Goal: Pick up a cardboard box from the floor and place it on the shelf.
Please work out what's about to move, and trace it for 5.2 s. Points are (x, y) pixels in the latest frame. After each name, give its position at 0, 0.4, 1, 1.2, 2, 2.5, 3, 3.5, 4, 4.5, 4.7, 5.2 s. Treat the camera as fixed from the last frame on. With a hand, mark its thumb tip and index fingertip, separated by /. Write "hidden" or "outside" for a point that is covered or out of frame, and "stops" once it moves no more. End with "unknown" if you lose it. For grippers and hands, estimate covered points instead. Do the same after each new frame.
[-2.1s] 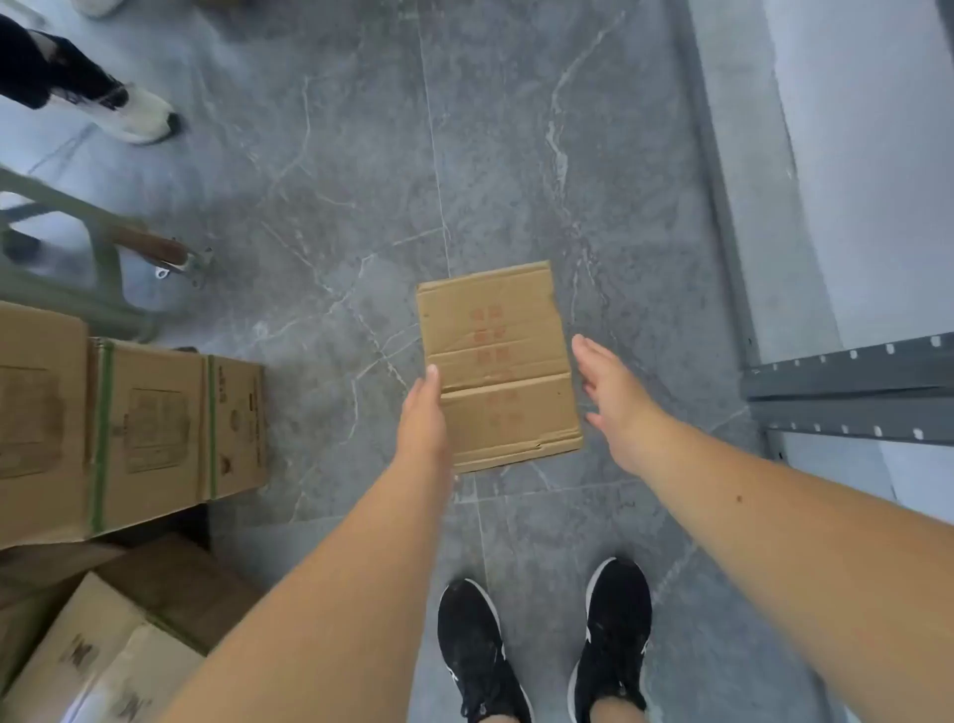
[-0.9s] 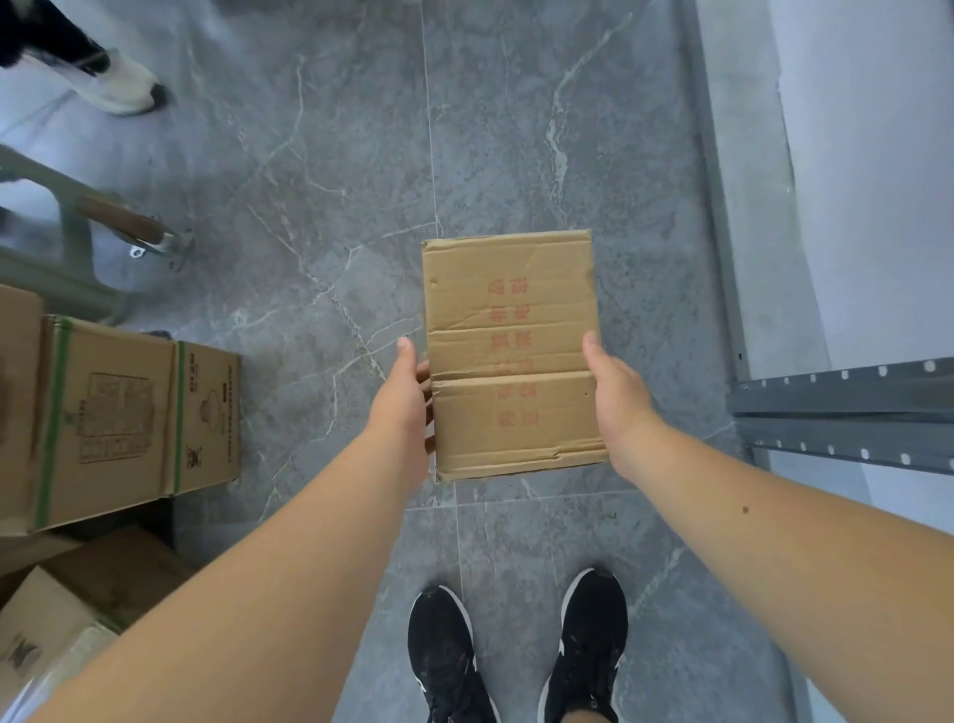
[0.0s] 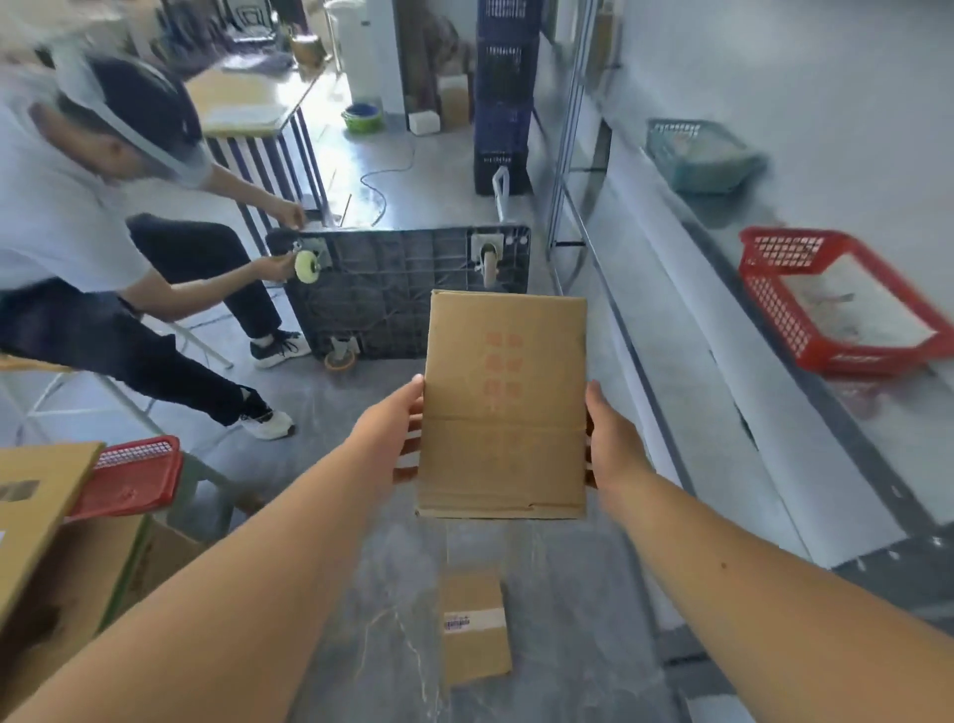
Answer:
large cardboard box with white labels: (504, 405) (506, 272) outside hidden hidden hidden hidden hidden hidden hidden hidden hidden
left hand: (423, 377)/(443, 411) (391, 220)/(412, 277) outside outside unknown
right hand: (592, 381)/(551, 408) (643, 215)/(582, 275) outside outside unknown

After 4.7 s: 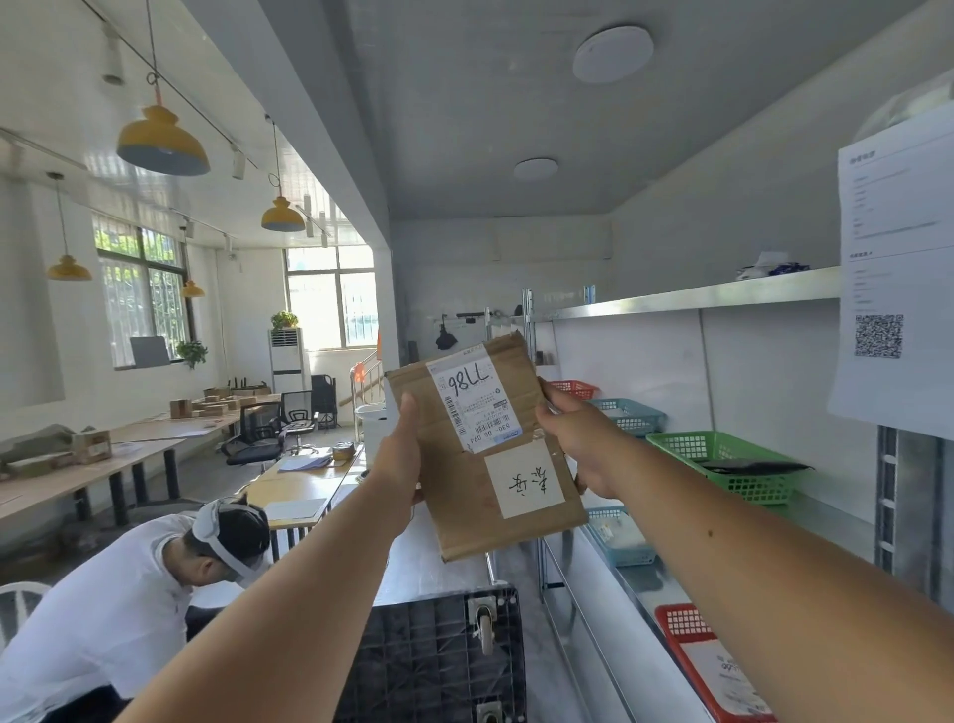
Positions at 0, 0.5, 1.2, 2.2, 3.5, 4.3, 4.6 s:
large cardboard box with white labels: (486, 446) (484, 448) (464, 430) (459, 375) (460, 387) (464, 393) (471, 397)
left hand: (408, 390)/(431, 430) (378, 370)/(416, 407) (322, 366)/(367, 418) (343, 429)/(379, 408) (356, 400)/(371, 403) (351, 428)/(378, 432) (372, 466)/(366, 425)
right hand: (533, 400)/(523, 378) (525, 446)/(526, 426) (505, 413)/(512, 391) (527, 364)/(535, 358) (532, 367)/(538, 370) (512, 365)/(583, 356) (513, 368)/(526, 368)

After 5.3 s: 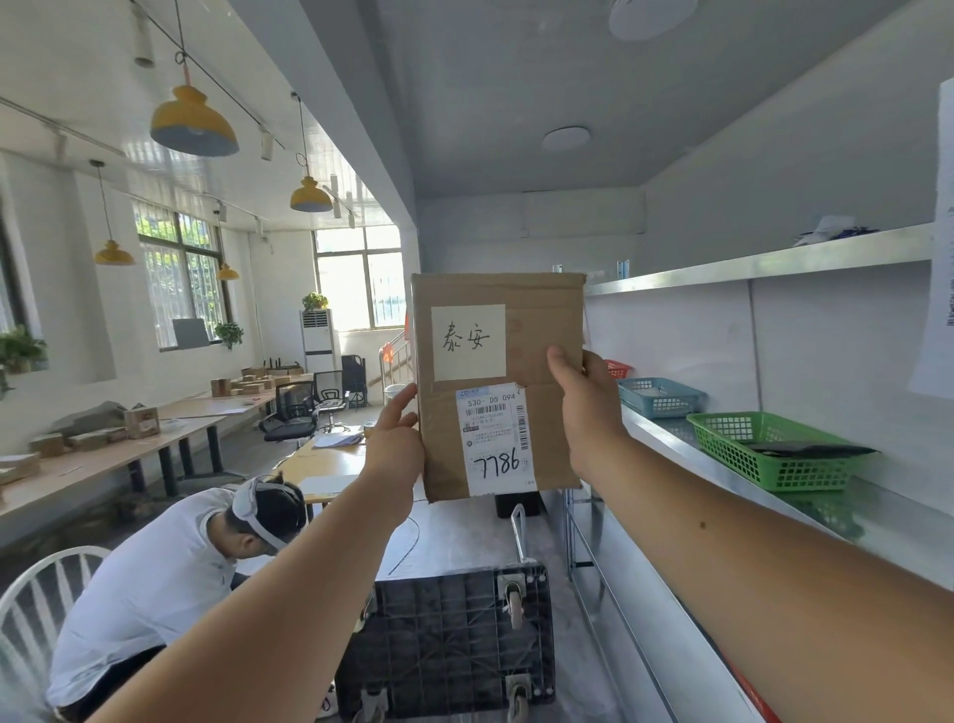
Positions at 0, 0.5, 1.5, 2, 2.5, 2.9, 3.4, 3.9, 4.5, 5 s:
large cardboard box with white labels: (499, 385) (476, 375) (487, 385) (492, 393) (509, 400) (541, 413) (617, 446) (797, 500) outside outside
left hand: (406, 449)/(420, 388) (401, 398)/(405, 374) (415, 390)/(412, 370) (420, 393)/(418, 372) (434, 397)/(439, 383) (463, 406)/(472, 396) (523, 439)/(536, 437) (654, 482)/(678, 480) (832, 563)/(879, 572) (806, 666)/(849, 626)
right hand: (550, 340)/(550, 342) (550, 328)/(526, 343) (564, 336)/(534, 372) (576, 342)/(535, 367) (599, 361)/(566, 388) (633, 375)/(595, 399) (728, 402)/(681, 426) outside/(902, 484) outside unknown

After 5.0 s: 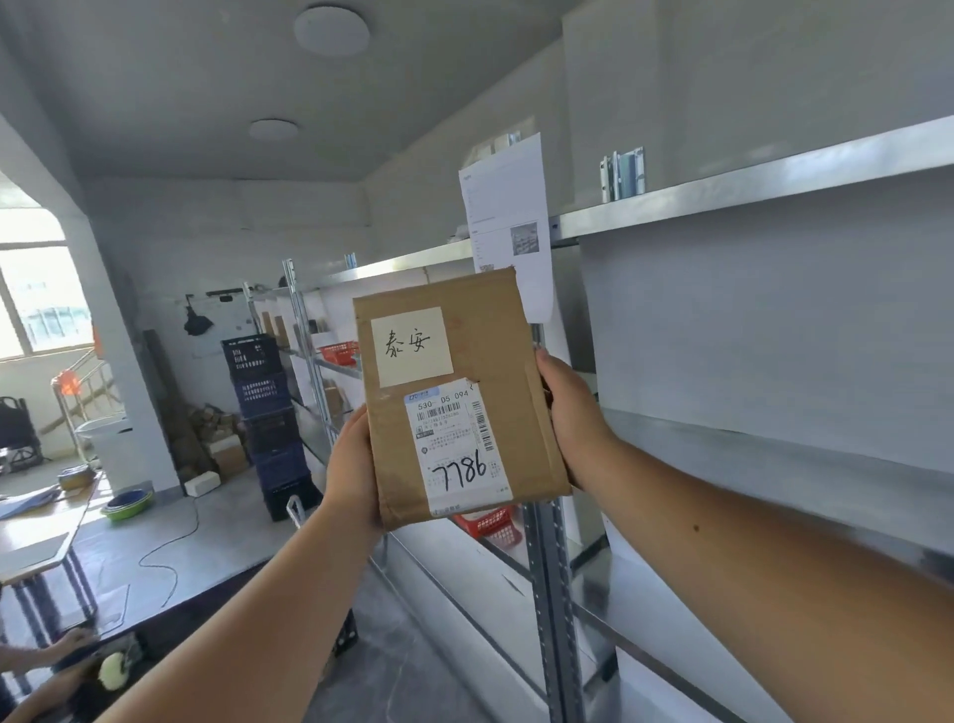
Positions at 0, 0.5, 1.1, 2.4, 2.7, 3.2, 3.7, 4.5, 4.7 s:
large cardboard box with white labels: (461, 398) (606, 425) outside hidden hidden hidden hidden hidden hidden
left hand: (380, 404)/(405, 398) (509, 423)/(559, 422) outside unknown
right hand: (525, 349)/(510, 389) (722, 389)/(703, 437) outside unknown

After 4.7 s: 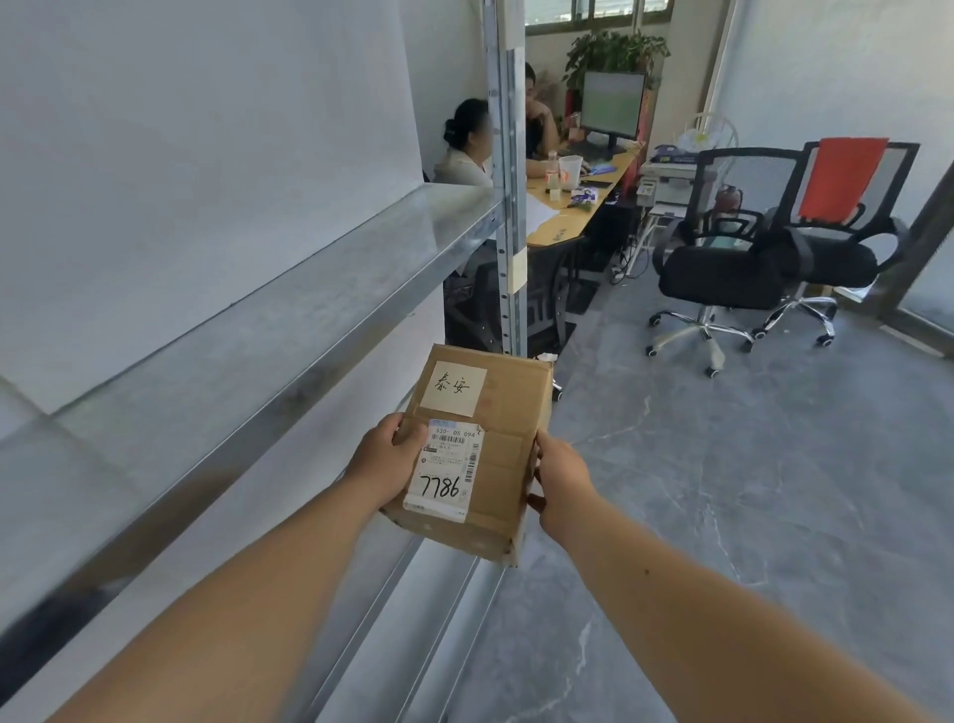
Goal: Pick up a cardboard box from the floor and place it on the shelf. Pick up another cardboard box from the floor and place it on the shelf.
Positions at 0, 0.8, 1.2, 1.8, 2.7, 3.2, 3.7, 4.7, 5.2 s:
large cardboard box with white labels: (471, 452) (443, 483) (430, 477) (399, 442) (407, 434) (407, 434) (407, 434) hidden hidden
left hand: (420, 420)/(419, 427) (409, 455)/(397, 432) (468, 498)/(423, 433) (427, 451)/(434, 419) (432, 427)/(414, 400) (417, 417)/(395, 403) (269, 603)/(229, 579) unknown
right hand: (531, 439)/(523, 455) (487, 471)/(490, 475) (483, 462)/(480, 474) (456, 455)/(448, 465) (442, 447)/(443, 448) (441, 417)/(440, 409) (323, 573)/(316, 537) unknown

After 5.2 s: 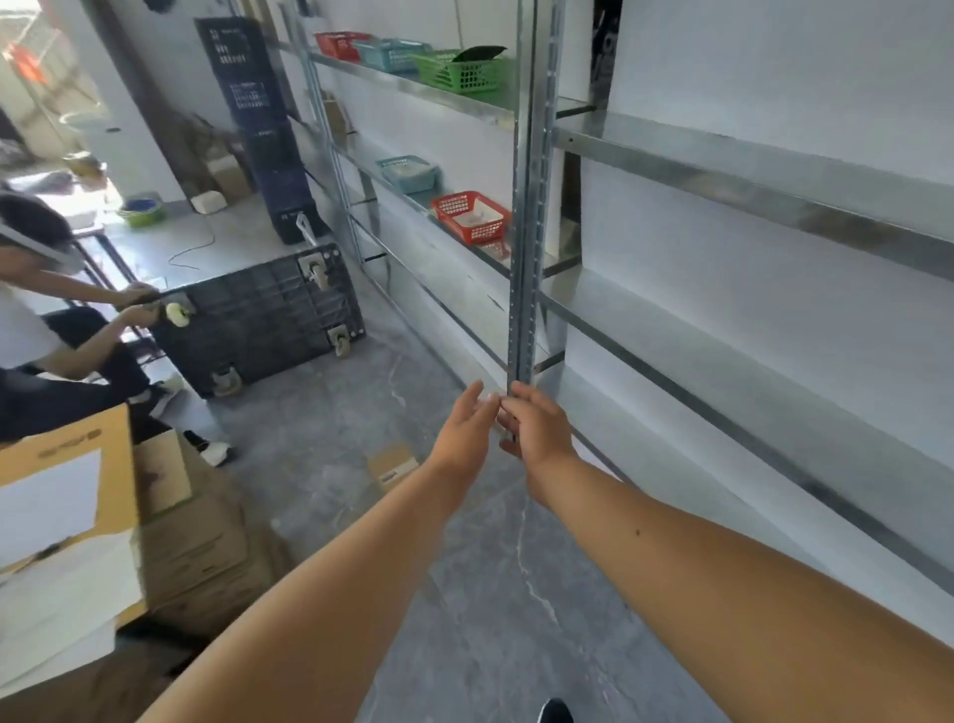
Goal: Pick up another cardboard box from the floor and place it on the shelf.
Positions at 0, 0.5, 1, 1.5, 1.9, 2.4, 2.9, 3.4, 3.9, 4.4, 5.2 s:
small cardboard box with white tape strip: (394, 468) (394, 468) (394, 468) (394, 468) (394, 468) (394, 468) (394, 468) (394, 468) (394, 468) (395, 470) (380, 426)
left hand: (494, 396)/(479, 382) (410, 372)/(400, 376) (381, 367)/(379, 377) (339, 364)/(352, 376) (340, 396)/(354, 403) (360, 448)/(370, 452) (377, 452)/(378, 461) (382, 470)/(375, 480) (387, 478)/(373, 490) (385, 474)/(372, 480) (376, 429)/(359, 436)
right hand: (500, 402)/(504, 384) (431, 376)/(435, 365) (405, 369)/(407, 363) (373, 352)/(378, 352) (379, 379)/(383, 381) (417, 443)/(423, 447) (406, 445)/(413, 449) (413, 458)/(417, 461) (408, 468)/(419, 460) (403, 468)/(410, 467) (395, 425)/(399, 420)

